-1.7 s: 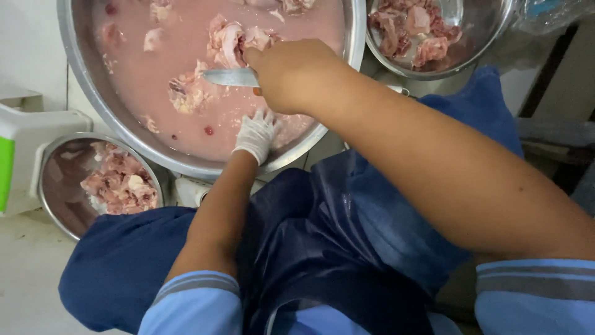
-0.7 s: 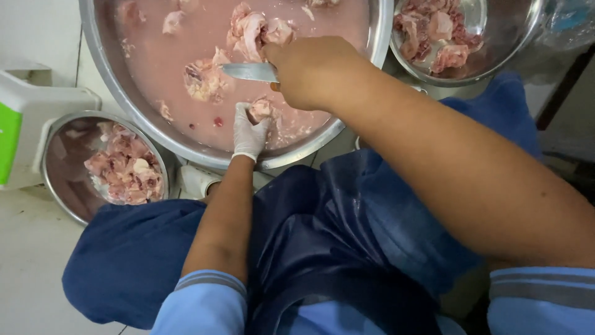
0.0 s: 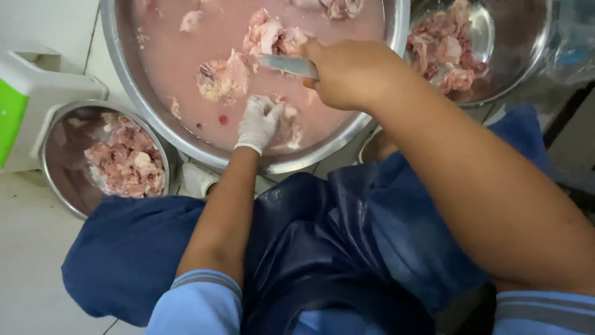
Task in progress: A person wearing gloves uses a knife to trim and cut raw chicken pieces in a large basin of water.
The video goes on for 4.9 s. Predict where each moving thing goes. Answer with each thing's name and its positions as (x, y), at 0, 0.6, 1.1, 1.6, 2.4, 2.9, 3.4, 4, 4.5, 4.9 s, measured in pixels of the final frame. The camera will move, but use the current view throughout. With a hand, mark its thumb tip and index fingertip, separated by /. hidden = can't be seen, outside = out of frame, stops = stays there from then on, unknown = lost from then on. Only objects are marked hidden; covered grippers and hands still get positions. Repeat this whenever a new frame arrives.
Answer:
kitchen knife: (307, 68) (321, 60) (291, 68) (313, 73) (320, 60) (321, 57) (315, 60) (321, 49) (352, 21) (358, 22)
raw chicken piece with pale skin: (223, 79) (229, 77) (260, 97) (265, 101) (312, 111) (309, 119) (322, 112) (324, 113) (316, 96) (316, 96)
left hand: (280, 105)/(271, 112) (225, 81)/(210, 71) (272, 114)/(264, 109) (251, 98)/(258, 104) (311, 115)/(307, 100) (305, 127)/(306, 113) (318, 120)/(316, 109) (321, 118)/(316, 111) (288, 39)/(281, 15) (284, 40)/(279, 38)
right hand: (310, 79)/(312, 58) (318, 73)/(322, 52) (287, 83)/(292, 56) (311, 86)/(313, 64) (330, 69)/(322, 37) (321, 66)/(338, 45) (319, 70)/(330, 55) (318, 59)/(337, 52) (343, 32)/(363, 29) (355, 33)/(358, 23)

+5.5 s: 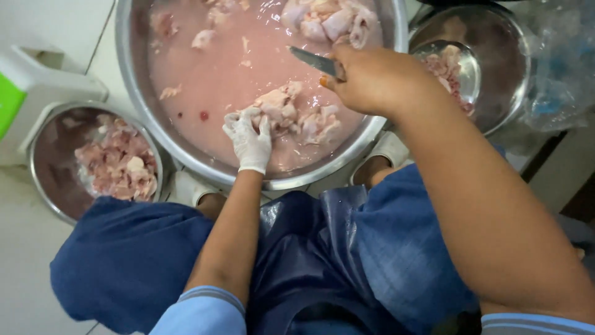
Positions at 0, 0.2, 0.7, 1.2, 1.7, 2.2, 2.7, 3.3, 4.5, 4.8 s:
kitchen knife: (331, 67) (322, 71) (324, 79) (307, 87) (322, 85) (331, 88) (325, 86) (319, 95) hidden hidden
raw chicken thigh piece: hidden hidden hidden hidden hidden hidden hidden (251, 119) (223, 93) (204, 101)
left hand: (263, 118)/(257, 116) (251, 109)/(242, 102) (274, 134)/(273, 125) (237, 127)/(258, 126) (276, 110)/(252, 105) (262, 94)/(250, 74) (250, 132)/(238, 124) (263, 127)/(246, 125) (210, 86)/(215, 73) (197, 101)/(193, 71)
right hand: (326, 81)/(344, 77) (314, 84)/(331, 76) (310, 94)/(324, 68) (296, 102)/(306, 76) (311, 103)/(328, 89) (324, 102)/(336, 88) (318, 101)/(333, 92) (311, 111)/(327, 105) (213, 134)/(231, 107) (229, 119)/(217, 86)

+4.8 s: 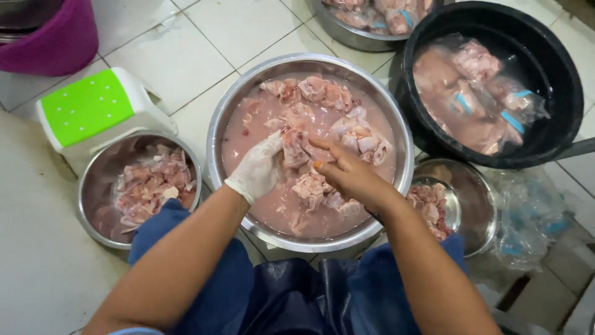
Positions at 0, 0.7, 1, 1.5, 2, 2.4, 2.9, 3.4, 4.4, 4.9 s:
kitchen knife: hidden (302, 150) (317, 164) (320, 172) (323, 167) (316, 154) (362, 147) (336, 169) (333, 170) (332, 171)
raw chicken thigh piece: (296, 148) (293, 135) (292, 134) (292, 135) (291, 135) (291, 135) (294, 139) (302, 133) (277, 119) (286, 118)
left hand: (292, 146)/(297, 130) (295, 144)/(299, 142) (299, 146)/(301, 143) (294, 147)/(298, 144) (293, 145)/(297, 144) (305, 153)/(308, 145) (299, 157)/(295, 144) (302, 145)/(300, 142) (281, 125)/(265, 92) (282, 149)/(262, 93)
right hand: (322, 157)/(312, 141) (304, 152)/(302, 119) (310, 137)/(300, 125) (303, 148)/(299, 121) (310, 144)/(304, 120) (306, 140)/(304, 123) (351, 137)/(357, 116) (321, 149)/(314, 130) (298, 170)/(289, 149) (319, 149)/(307, 125)

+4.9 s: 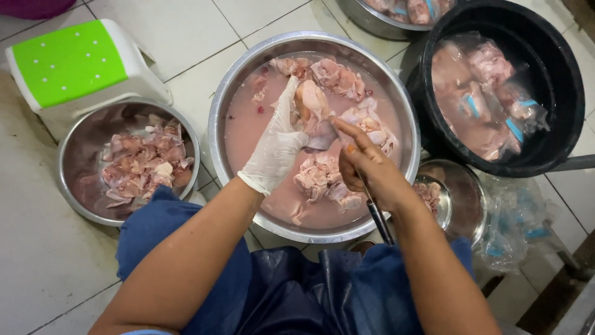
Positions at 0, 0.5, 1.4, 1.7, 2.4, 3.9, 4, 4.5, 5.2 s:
kitchen knife: (359, 174) (355, 187) (360, 181) (364, 168) (371, 191) (375, 166) (375, 167) (371, 190) (502, 190)
raw chicken thigh piece: (313, 110) (309, 111) (328, 115) (334, 116) (322, 134) (328, 139) (331, 142) (320, 141) (339, 178)
left hand: (304, 143)/(288, 77) (304, 137)/(282, 79) (323, 122)/(318, 92) (336, 134)/(318, 88) (340, 147)/(337, 122) (306, 118)/(308, 122) (319, 120)/(324, 125) (341, 154)/(338, 130) (339, 166)/(344, 172)
right hand: (348, 148)/(337, 120) (337, 155)/(331, 121) (347, 151)/(347, 111) (358, 147)/(349, 115) (355, 159)/(345, 125) (372, 151)/(356, 129) (371, 152)/(355, 129) (354, 162)/(341, 135) (498, 148)/(494, 123)

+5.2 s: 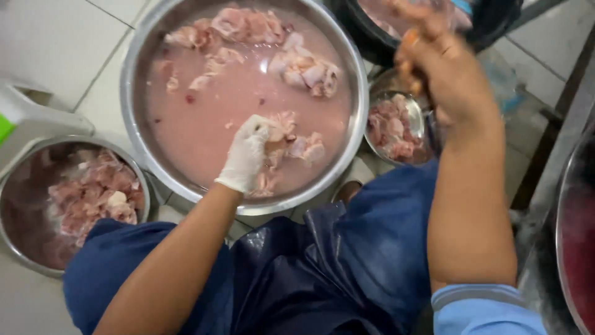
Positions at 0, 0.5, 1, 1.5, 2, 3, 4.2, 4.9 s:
kitchen knife: (426, 88) (457, 78) (414, 55) (379, 61) (361, 72) (357, 76) (341, 79) (333, 78)
raw chicken thigh piece: (274, 141) (336, 126) hidden hidden hidden hidden hidden hidden
bunch of raw chicken with yellowish skin: hidden hidden hidden hidden hidden (228, 135) (218, 127) (224, 129)
left hand: (270, 130)/(275, 134) (332, 129)/(337, 117) (225, 152)/(199, 138) (194, 136)/(184, 151) (180, 163)/(181, 148) (192, 117)/(192, 118) (220, 137)/(209, 131) (216, 135)/(211, 131)
right hand: (404, 42)/(391, 13) (443, 46)/(440, 15) (406, 54)/(402, 32) (375, 65)/(364, 34) (358, 78)/(347, 47) (355, 84)/(339, 51) (341, 88)/(330, 57) (332, 89)/(321, 57)

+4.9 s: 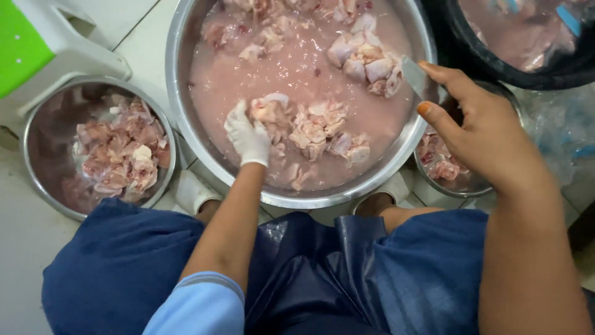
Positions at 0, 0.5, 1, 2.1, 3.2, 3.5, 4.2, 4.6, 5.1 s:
kitchen knife: (431, 96) (440, 95) (442, 94) (434, 106) (410, 92) (397, 98) (390, 96) (399, 104) (398, 109)
clump of raw chicken pieces: (318, 127) (325, 117) (312, 101) (314, 115) stops
bunch of raw chicken with yellowish skin: (271, 114) (259, 109) (259, 109) (229, 112) (261, 119) (263, 122) (272, 130) (275, 134) (279, 128)
left hand: (257, 116)/(252, 110) (343, 124)/(335, 97) (317, 98)/(300, 93) (249, 117)/(223, 102) (234, 100)/(233, 107) (245, 109)/(244, 109) (265, 143)/(259, 140) (265, 153)/(251, 150) (264, 124)/(253, 117)
right hand: (427, 110)/(422, 66) (435, 106)/(429, 64) (441, 108)/(434, 64) (432, 122)/(424, 73) (405, 110)/(397, 63) (393, 114)/(386, 71) (386, 111)/(377, 76) (393, 122)/(386, 92) (395, 127)/(387, 90)

